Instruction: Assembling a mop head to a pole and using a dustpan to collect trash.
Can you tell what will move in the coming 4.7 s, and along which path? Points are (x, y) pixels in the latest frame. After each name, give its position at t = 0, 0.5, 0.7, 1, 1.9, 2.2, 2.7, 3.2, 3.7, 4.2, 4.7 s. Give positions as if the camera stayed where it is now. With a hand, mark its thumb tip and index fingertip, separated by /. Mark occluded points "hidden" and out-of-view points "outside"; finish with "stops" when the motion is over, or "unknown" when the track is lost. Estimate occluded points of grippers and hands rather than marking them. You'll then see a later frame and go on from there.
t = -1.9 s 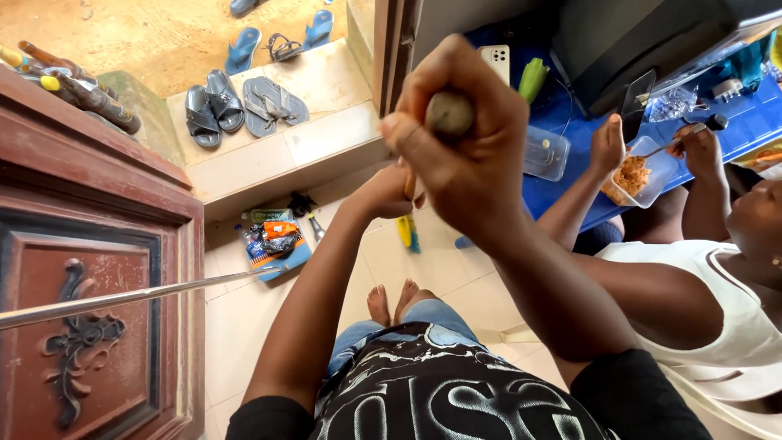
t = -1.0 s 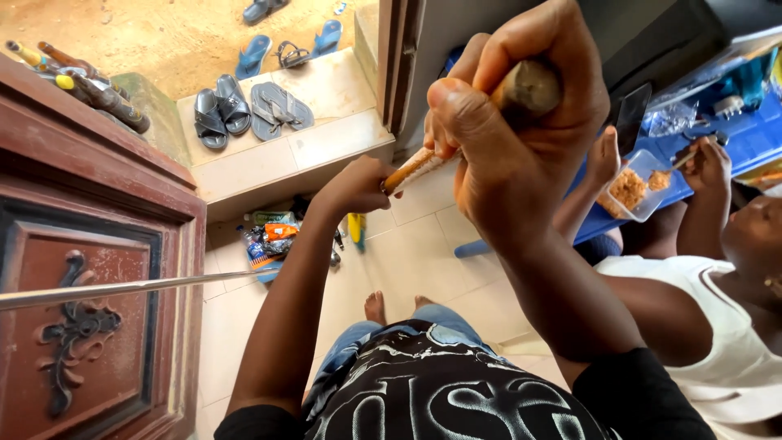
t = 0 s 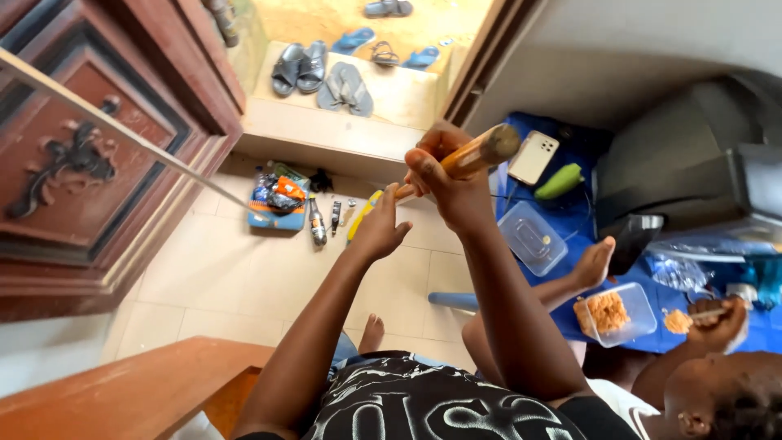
yellow broom with wooden handle: (409, 188) (377, 176) (365, 163) (341, 124) (289, 98) (288, 98) (288, 104) (334, 93) (409, 88) (455, 72) (487, 62)
blue dustpan with long metal handle: (147, 144) (147, 144) (147, 144) (111, 131) (81, 107) (90, 103) (59, 79) (10, 53) (57, 1) outside outside
bunch of plastic trash (orange wrapper, black bag, water bottle): (282, 193) (282, 193) (282, 193) (282, 193) (282, 193) (273, 190) (269, 194) (271, 211) (299, 199) (321, 185) (333, 179)
left hand: (409, 225)/(391, 184) (334, 206)/(325, 189) (288, 188)/(280, 175) (216, 175)/(186, 177) (185, 161)/(155, 149) (185, 152)/(184, 154) (178, 145)/(174, 150) (167, 135)/(161, 139) (208, 112)/(204, 118) (259, 91)/(252, 95) (291, 86)/(285, 89)
right hand: (416, 150)/(429, 155) (390, 121)/(404, 131) (377, 104)/(392, 113) (352, 62)/(370, 75) (303, 43)/(321, 57) (303, 45)/(322, 61) (309, 48)/(325, 63) outside outside outside outside

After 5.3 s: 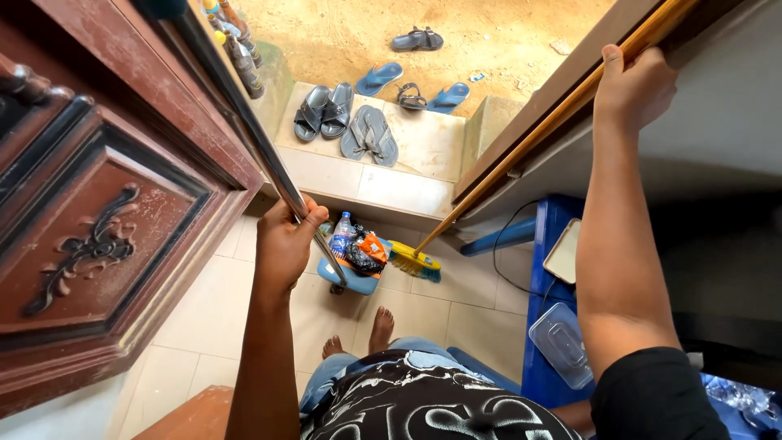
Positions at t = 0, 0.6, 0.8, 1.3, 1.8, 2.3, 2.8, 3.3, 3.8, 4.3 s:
yellow broom with wooden handle: (538, 134) (515, 150) stops
blue dustpan with long metal handle: (281, 178) (283, 181) (287, 182) (275, 194) (300, 206) (305, 187) (326, 128) (387, 50) (445, 5) outside
bunch of plastic trash (orange wrapper, black bag, water bottle): (360, 248) (356, 242) (345, 247) (324, 266) (307, 283) (308, 276) (322, 242) (382, 164) (427, 106) (434, 41)
left hand: (324, 209)/(317, 213) (325, 207)/(318, 212) (326, 207)/(317, 211) (307, 228)/(297, 234) (265, 259)/(275, 213) (309, 244)/(302, 225) (333, 168)/(327, 157) (391, 99)/(383, 89) (443, 34)/(442, 13) outside
right hand: (609, 49)/(629, 64) (484, 132)/(482, 132) (344, 247)/(341, 216) (300, 263)/(298, 247) (293, 257)/(292, 241) (286, 218)/(292, 211) (311, 111)/(323, 109) (379, 29)/(388, 25) outside outside

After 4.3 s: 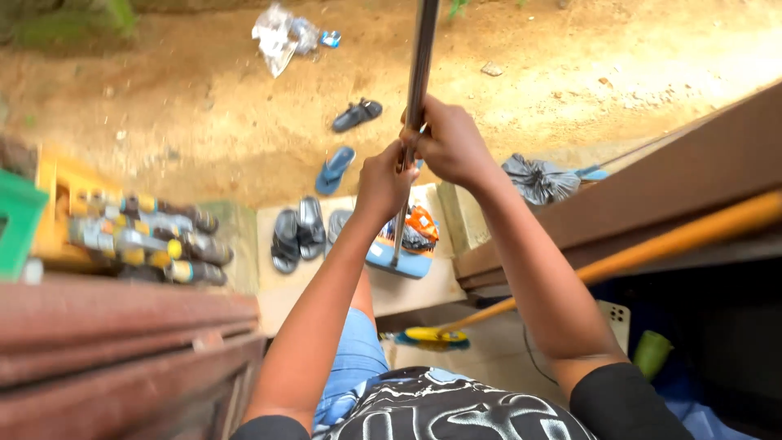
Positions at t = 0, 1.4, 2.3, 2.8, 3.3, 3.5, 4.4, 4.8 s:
blue dustpan with long metal handle: (411, 137) outside outside outside outside outside outside outside
bunch of plastic trash (orange wrapper, black bag, water bottle): (415, 229) (387, 96) (411, 56) (376, 14) outside outside outside outside
left hand: (415, 169)/(409, 155) (398, 73)/(396, 58) (419, 14)/(415, 5) outside outside outside outside outside
right hand: (404, 131)/(409, 119) outside outside outside outside outside outside outside

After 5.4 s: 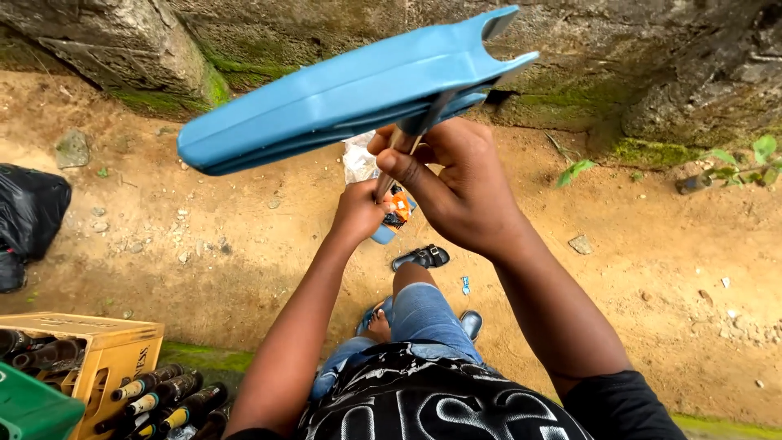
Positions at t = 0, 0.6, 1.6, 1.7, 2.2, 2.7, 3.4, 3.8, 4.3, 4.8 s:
blue dustpan with long metal handle: (385, 183) (380, 71) (518, 57) (525, 70) (531, 82) (514, 67) (378, 35) (268, 79) (178, 171) (129, 225)
bunch of plastic trash (orange wrapper, black bag, water bottle): (397, 211) (383, 122) (384, 66) (386, 71) (386, 87) (361, 159) stops
left hand: (391, 205)/(387, 202) (379, 123)/(376, 114) (481, 79)/(478, 83) (483, 90)/(485, 86) (496, 98)/(502, 90) (481, 82)/(483, 76) (350, 82)/(349, 77) (277, 144)/(267, 134) (219, 215)/(207, 208) (202, 254)/(185, 253)
right hand: (384, 157)/(385, 147) outside (631, 3)/outside (644, 23)/(641, 17) (670, 58)/(677, 50) (659, 32)/(657, 30) outside outside (66, 24)/(68, 14) (2, 176)/outside

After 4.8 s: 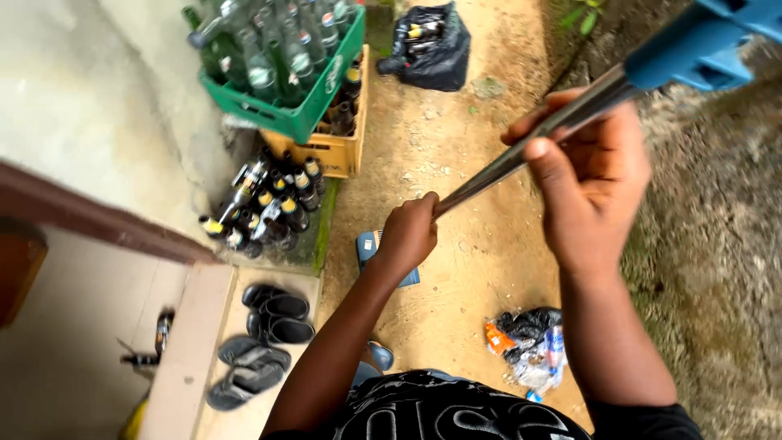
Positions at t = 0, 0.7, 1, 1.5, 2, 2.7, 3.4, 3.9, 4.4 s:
blue dustpan with long metal handle: (470, 187) (427, 261) (402, 281) (339, 328) (244, 390) outside outside outside outside
left hand: (434, 223)/(434, 211) (414, 274)/(409, 265) (392, 290)/(385, 283) (354, 323)/(336, 315) (292, 363)/(266, 362) (147, 426)/(103, 418) outside (3, 431)/outside outside
right hand: (536, 139)/(554, 119) (445, 261)/(448, 238) (418, 288)/(418, 263) (330, 354)/(318, 314) outside/(156, 410) outside outside outside outside

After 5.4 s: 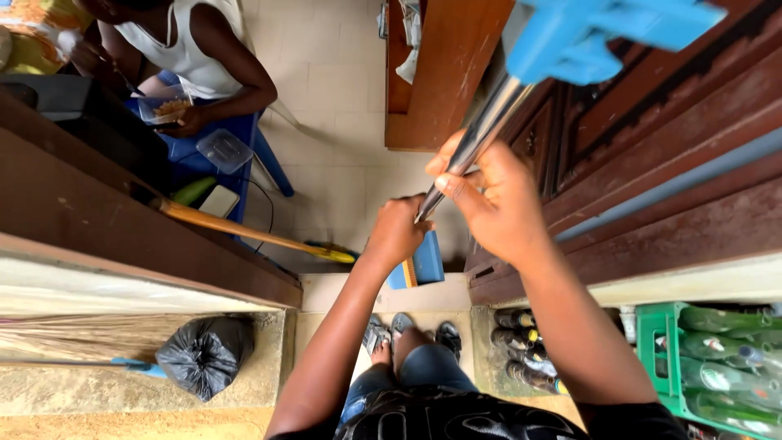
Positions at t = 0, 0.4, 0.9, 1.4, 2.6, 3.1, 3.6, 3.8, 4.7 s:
blue dustpan with long metal handle: (433, 199) (440, 193) (478, 173) (495, 171) (461, 155) (454, 157) (460, 171) (464, 177) (432, 145)
left hand: (433, 227)/(428, 211) (438, 222)/(432, 208) (466, 206)/(462, 190) (484, 204)/(478, 190) (454, 188)/(453, 174) (446, 190)/(449, 173) (449, 201)/(451, 186) (452, 203)/(454, 186) (429, 171)/(430, 157)
right hand: (441, 180)/(444, 158) (454, 165)/(457, 146) (501, 146)/(505, 127) (523, 140)/(527, 121) (479, 124)/(485, 108) (471, 128)/(478, 112) (480, 147)/(487, 127) (484, 152)/(493, 134) (442, 118)/(444, 100)

